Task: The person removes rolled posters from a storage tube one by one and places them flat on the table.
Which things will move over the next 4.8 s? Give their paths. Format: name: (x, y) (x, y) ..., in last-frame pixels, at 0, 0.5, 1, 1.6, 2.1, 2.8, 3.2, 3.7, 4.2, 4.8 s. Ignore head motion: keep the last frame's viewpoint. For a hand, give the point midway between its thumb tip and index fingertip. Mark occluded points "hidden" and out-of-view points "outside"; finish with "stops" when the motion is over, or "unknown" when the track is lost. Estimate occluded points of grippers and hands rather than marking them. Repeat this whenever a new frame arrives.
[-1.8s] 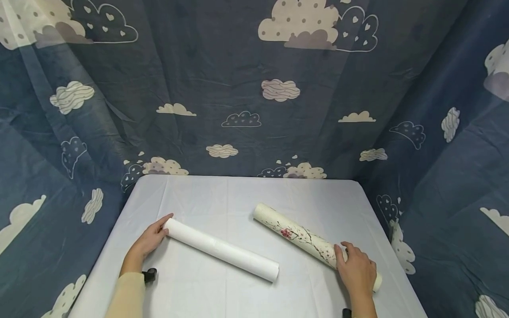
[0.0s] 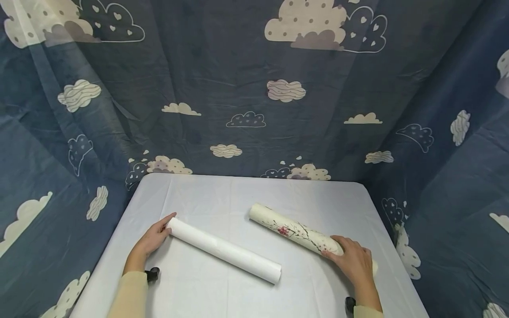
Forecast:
rolled cream poster with red blossom print: (311, 239) (304, 232) (296, 221) (284, 211) (273, 205) (265, 200) stops
racing poster with white back: (224, 251) (224, 251) (224, 251) (224, 251) (224, 251) (224, 251) (225, 251) (231, 248) (242, 243) (245, 240)
right hand: (333, 242) (327, 235) (318, 224) (308, 215) (298, 207) (291, 200) (290, 199) (291, 197) (290, 214) (283, 234)

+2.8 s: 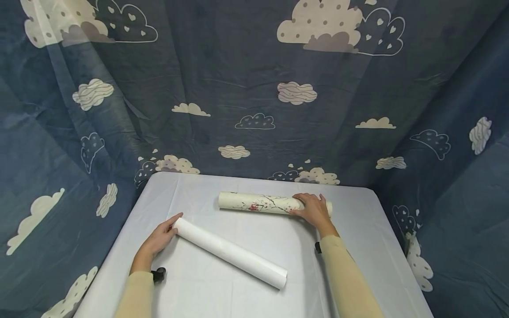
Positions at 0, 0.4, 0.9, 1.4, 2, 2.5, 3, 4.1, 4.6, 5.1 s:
racing poster with white back: (229, 253) (231, 253) (237, 250) (248, 245) (251, 243) (252, 243) (257, 244) (258, 262) (263, 265) (263, 262)
left hand: (188, 220) (189, 221) (194, 221) (203, 227) (213, 233) (235, 231) (246, 236) (258, 268) (268, 276) (275, 275)
right hand: (298, 204) (298, 203) (299, 201) (298, 218) (289, 238) (288, 240) (288, 241) (287, 236) (284, 235) (276, 232)

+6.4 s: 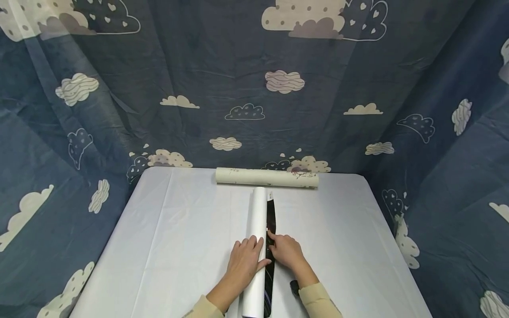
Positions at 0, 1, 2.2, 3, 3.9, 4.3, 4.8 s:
right hand: (276, 237) (279, 237) (284, 237) (286, 238) (291, 237) stops

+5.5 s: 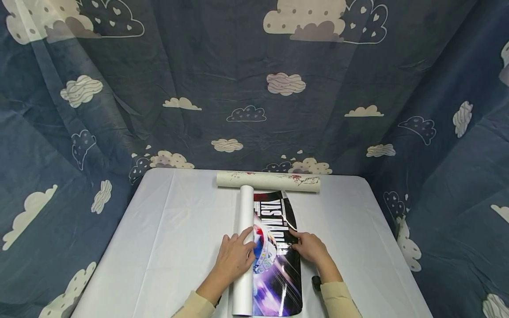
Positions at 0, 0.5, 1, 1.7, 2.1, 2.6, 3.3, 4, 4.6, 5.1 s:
left hand: (262, 247) (259, 246) (257, 245) (255, 241) (255, 241) (252, 240) (249, 237) (248, 238) (245, 237) (240, 235)
right hand: (297, 236) (299, 236) (301, 235) (304, 233) (305, 231) (306, 230) (308, 227) (311, 227) stops

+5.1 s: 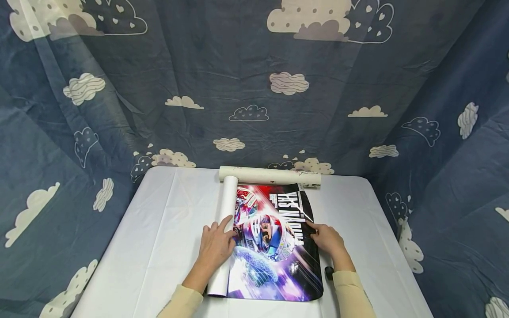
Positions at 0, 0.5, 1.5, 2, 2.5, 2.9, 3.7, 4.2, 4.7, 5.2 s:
left hand: (242, 234) (239, 234) (235, 233) (233, 232) (232, 232) (232, 232) (229, 232) (225, 232) (220, 228) (217, 227)
right hand: (316, 227) (317, 226) (323, 227) (326, 228) (329, 228) (330, 229) (334, 229) (337, 230) (340, 231) (343, 232)

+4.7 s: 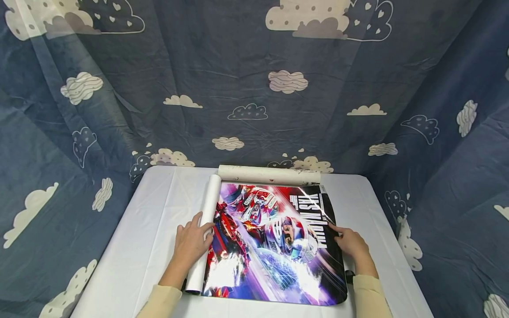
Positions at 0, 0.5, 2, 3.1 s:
left hand: (220, 228) (217, 227) (189, 219) unknown

